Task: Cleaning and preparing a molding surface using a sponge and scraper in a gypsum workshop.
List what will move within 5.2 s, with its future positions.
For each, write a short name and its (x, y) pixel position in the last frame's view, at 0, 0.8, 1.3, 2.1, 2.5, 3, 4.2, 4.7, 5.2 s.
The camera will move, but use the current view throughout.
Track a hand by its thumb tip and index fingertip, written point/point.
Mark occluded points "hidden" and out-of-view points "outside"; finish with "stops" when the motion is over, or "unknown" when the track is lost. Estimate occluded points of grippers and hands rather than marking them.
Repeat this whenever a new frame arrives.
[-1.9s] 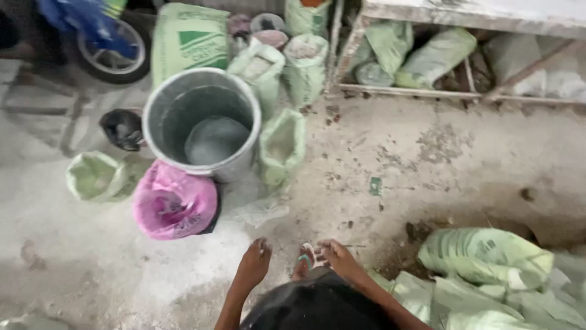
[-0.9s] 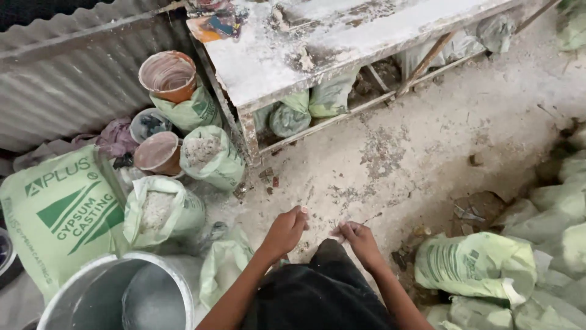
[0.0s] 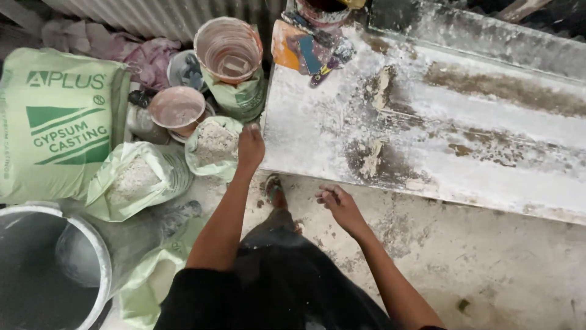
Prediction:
orange plastic scraper: (285, 48) (285, 48) (283, 54) (276, 69) (320, 111) (288, 108) (332, 116) (368, 101) (390, 93)
left hand: (255, 130)/(255, 134) (237, 116)/(229, 114) (275, 59)/(265, 54) (255, 41)/(250, 45) (328, 107)/(326, 97) (286, 108)/(283, 102) (334, 107)/(330, 91) (371, 89)/(371, 73) (392, 81)/(389, 67)
right hand: (326, 197)/(321, 191) (327, 135)/(321, 134) (308, 90)/(314, 63) (320, 87)/(319, 69) (311, 129)/(314, 122) (339, 104)/(337, 87) (410, 166)/(424, 161) (420, 161)/(432, 159) (427, 142)/(441, 136)

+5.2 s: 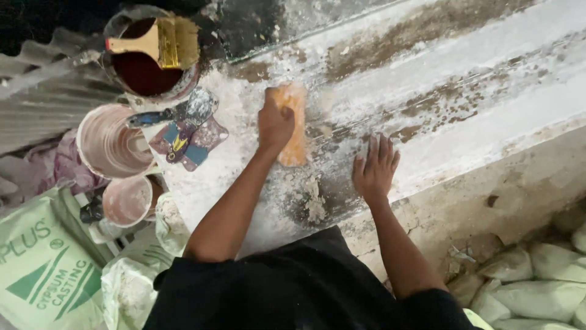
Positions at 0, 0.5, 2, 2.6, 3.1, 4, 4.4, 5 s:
orange plastic scraper: (290, 126) (330, 121) (308, 217) (349, 224) (334, 243) (274, 242) (314, 232) (391, 177)
left hand: (286, 108)/(276, 90) (322, 110)/(318, 89) (303, 234)/(321, 230) (350, 236)/(361, 232) (340, 256)/(355, 246) (273, 263)/(294, 255) (315, 247)/(334, 239) (388, 198)/(407, 192)
right hand: (360, 154)/(374, 134) (363, 153)/(378, 134) (423, 199)/(426, 191) (437, 217)/(418, 206) (417, 212)/(398, 201) (410, 210)/(408, 198) (415, 210)/(420, 199) (441, 202)/(444, 191)

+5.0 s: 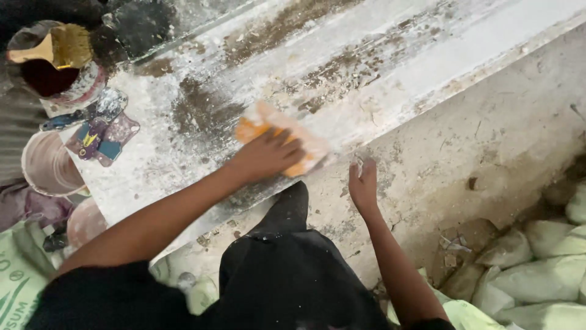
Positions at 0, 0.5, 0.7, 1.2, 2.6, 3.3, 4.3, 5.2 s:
orange plastic scraper: (280, 138) (325, 79) (331, 52) (191, 84) (285, 45) outside (339, 74) (418, 96)
left hand: (283, 161)/(299, 150) (323, 100)/(343, 90) (344, 66)/(354, 49) (184, 70)/(169, 57) (275, 35)/(276, 32) outside (333, 92)/(357, 69) (424, 112)/(435, 110)
right hand: (354, 164)/(359, 154) (351, 110)/(359, 90) (370, 84)/(381, 63) (387, 47)/(395, 32) (428, 35)/(441, 20) (425, 46)/(439, 27) (502, 83)/(494, 82) (510, 113)/(481, 118)

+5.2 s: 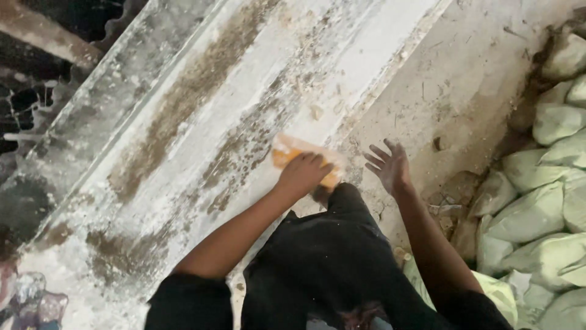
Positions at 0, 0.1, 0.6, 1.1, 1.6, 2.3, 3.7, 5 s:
orange plastic scraper: (308, 160) (303, 165) (412, 42) (285, 149) (351, 40) (335, 14) outside outside
left hand: (319, 175)/(329, 167) (312, 178)/(322, 167) (427, 49)/(429, 48) (288, 164)/(314, 144) (365, 53)/(369, 51) (347, 26)/(355, 25) outside outside
right hand: (401, 143)/(385, 141) (402, 141)/(382, 143) (442, 72)/(419, 77) (405, 53)/(412, 33) (393, 35)/(402, 15) (388, 2)/outside outside outside

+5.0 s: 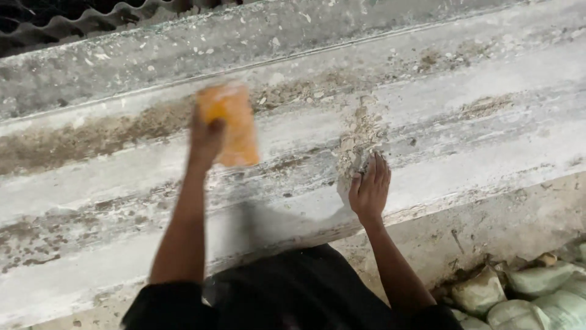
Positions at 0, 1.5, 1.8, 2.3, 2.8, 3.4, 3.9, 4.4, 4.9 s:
orange plastic scraper: (228, 126) (283, 210) (231, 250) (293, 250) (371, 243) (356, 243) (422, 231) (413, 235) (412, 215)
left hand: (220, 119)/(202, 101) (261, 222)/(277, 200) (223, 260)/(241, 264) (284, 250)/(298, 251) (367, 252)/(372, 249) (349, 253)/(359, 246) (421, 244)/(428, 238) (407, 245)/(424, 244) (406, 227)/(419, 224)
right hand: (360, 172)/(373, 155) (327, 248)/(340, 231) (361, 312)/(363, 299) (344, 273)/(342, 259) (374, 263)/(362, 251) (427, 274)/(409, 262) (408, 267)/(399, 256) (388, 261)/(386, 251) (370, 245)/(368, 237)

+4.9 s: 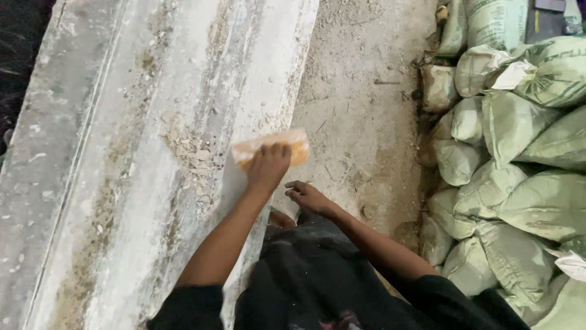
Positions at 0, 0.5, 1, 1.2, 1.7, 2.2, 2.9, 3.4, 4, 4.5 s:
orange plastic scraper: (270, 149) (266, 175) (284, 93) (264, 158) (194, 274) (211, 156) (182, 186) (191, 135) (132, 193) (134, 150)
left hand: (279, 159)/(281, 147) (274, 186)/(275, 167) (293, 89)/(293, 91) (265, 166)/(274, 153) (201, 288)/(203, 270) (220, 165)/(222, 153) (192, 195)/(191, 185) (196, 150)/(191, 135) (119, 194)/(101, 192) (120, 149)/(96, 149)
right hand: (288, 194)/(286, 189) (284, 185)/(280, 180) (270, 190)/(274, 172) (272, 194)/(276, 178) (240, 154)/(241, 128) (249, 139)/(245, 120) (237, 157)/(237, 129) (254, 72)/(249, 54) (233, 50)/(226, 36) (231, 48)/(222, 33)

